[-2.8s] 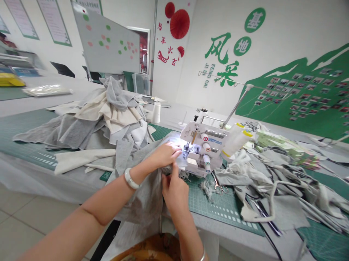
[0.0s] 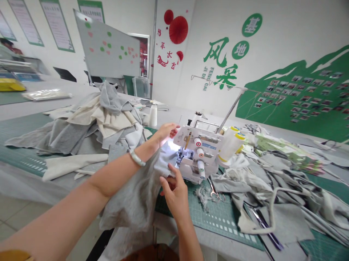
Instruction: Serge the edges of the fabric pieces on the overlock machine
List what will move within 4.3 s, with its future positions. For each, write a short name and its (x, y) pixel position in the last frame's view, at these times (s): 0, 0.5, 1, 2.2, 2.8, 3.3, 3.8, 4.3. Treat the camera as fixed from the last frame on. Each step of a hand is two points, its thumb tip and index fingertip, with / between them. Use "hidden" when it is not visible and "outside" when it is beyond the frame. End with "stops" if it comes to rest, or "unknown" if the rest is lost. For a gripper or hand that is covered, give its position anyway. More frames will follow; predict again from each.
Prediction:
grey fabric piece: (139, 190) (136, 196) (136, 197) (141, 197) (141, 188) (142, 189) (141, 190) (141, 193)
left hand: (176, 127)/(180, 131) (170, 165)/(177, 163) (170, 173)/(180, 169) (172, 183)/(175, 164) (172, 133)/(172, 137) (191, 127)/(188, 130) (184, 126)/(180, 132) (174, 164)/(176, 166)
right hand: (163, 178)/(168, 166) (164, 186)/(168, 169) (167, 192)/(170, 173) (175, 178)/(173, 170) (175, 180)/(172, 170) stops

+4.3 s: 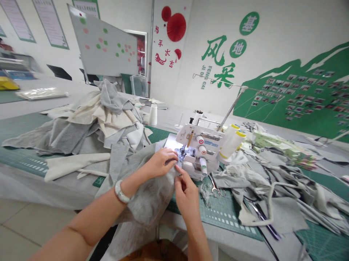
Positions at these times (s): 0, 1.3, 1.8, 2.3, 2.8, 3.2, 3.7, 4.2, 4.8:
grey fabric piece: (146, 190) (139, 181) (137, 181) stops
right hand: (178, 177)/(175, 168) (173, 178)/(172, 169) (175, 178)/(173, 168) (174, 178)/(174, 167) (174, 177)/(174, 167) (174, 178)/(172, 165) (172, 175)/(171, 164) stops

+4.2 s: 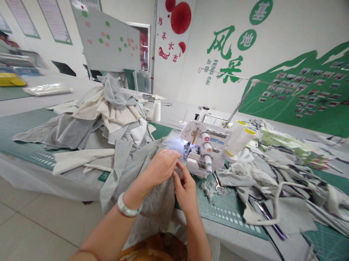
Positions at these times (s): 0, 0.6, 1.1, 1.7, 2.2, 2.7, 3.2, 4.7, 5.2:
grey fabric piece: (141, 178) (140, 176) (139, 173) (138, 168) (137, 165) (136, 162) stops
left hand: (177, 160)/(183, 158) (180, 161)/(182, 161) (181, 161)/(184, 162) (181, 160)/(183, 162) (181, 157)/(181, 159) (182, 154)/(182, 156) (181, 155)/(181, 157) (176, 159)/(181, 157) (175, 156)/(177, 157)
right hand: (175, 172)/(175, 161) (175, 172)/(174, 162) (174, 170)/(171, 163) (173, 169)/(170, 163) (170, 169)/(167, 162) (170, 170)/(166, 162) (172, 172)/(170, 162) (161, 174)/(165, 164) (159, 175)/(165, 165)

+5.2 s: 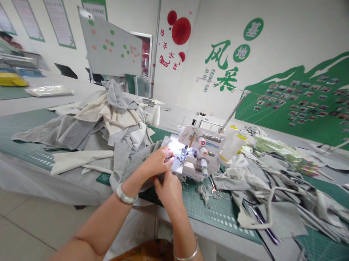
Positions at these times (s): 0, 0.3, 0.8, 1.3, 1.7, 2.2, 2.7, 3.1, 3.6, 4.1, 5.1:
grey fabric piece: (136, 162) (136, 162) (143, 158) (147, 173) (147, 173) (149, 174) (151, 175) (153, 176) (156, 175) stops
left hand: (172, 158)/(175, 160) (173, 156)/(173, 161) (155, 169)/(161, 160) (154, 166)/(159, 167) (179, 156)/(182, 158) (178, 156)/(182, 158) (177, 158)/(182, 156) (178, 157)/(181, 156) (179, 158)/(182, 157) (178, 153)/(182, 152) (179, 154)/(183, 152)
right hand: (157, 177)/(163, 167) (157, 177)/(164, 164) (159, 170)/(157, 160) (163, 171)/(165, 161) (164, 172)/(163, 163) (165, 173)/(163, 165) (170, 176)/(168, 166) (177, 176)/(176, 168) (183, 176)/(177, 168) (173, 178)/(172, 167) (166, 179)/(166, 173)

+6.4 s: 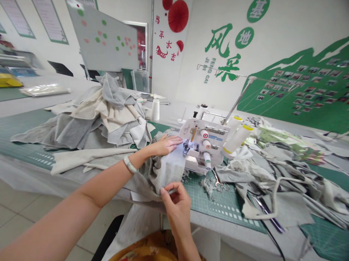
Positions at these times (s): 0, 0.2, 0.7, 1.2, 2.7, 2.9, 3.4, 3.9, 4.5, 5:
grey fabric piece: (165, 168) (164, 170) (163, 176) (161, 175) (163, 171) (163, 171) (162, 171) (167, 167) (169, 159) (170, 159)
left hand: (175, 147)/(184, 143) (178, 148)/(184, 145) (179, 156)/(184, 149) (180, 150)/(183, 144) (179, 151)/(183, 147) (179, 149)/(183, 145) (177, 157)/(182, 152) (179, 153)/(182, 147) (177, 156)/(181, 152) (178, 152)/(182, 147)
right hand: (162, 190)/(165, 193) (163, 192)/(165, 193) (164, 195)/(164, 193) (168, 194)/(169, 186) (165, 189)/(165, 183) (166, 187)/(163, 182) (166, 184)/(164, 179) (173, 182)/(171, 178) (170, 184)/(170, 178) (169, 183)/(168, 175)

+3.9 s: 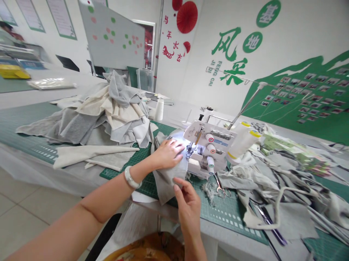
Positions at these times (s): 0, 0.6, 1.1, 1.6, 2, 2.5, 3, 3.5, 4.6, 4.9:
grey fabric piece: (170, 169) (173, 161) (173, 161) (173, 160) (174, 160) (174, 159) (173, 153) (173, 146) (172, 141) (172, 141)
left hand: (182, 155)/(186, 149) (180, 158)/(185, 154) (181, 154)/(185, 149) (182, 157)/(184, 156) (182, 157)/(185, 153) (182, 152)/(184, 148) (181, 157)/(185, 155) (182, 154)/(183, 152) stops
right hand: (176, 185)/(173, 180) (172, 186)/(173, 180) (172, 185)/(171, 177) (174, 185)/(174, 179) (176, 185)/(175, 179) (178, 181)/(178, 174) (176, 178)/(180, 166) (175, 180)/(181, 165) (174, 176)/(181, 158) (175, 177)/(182, 159)

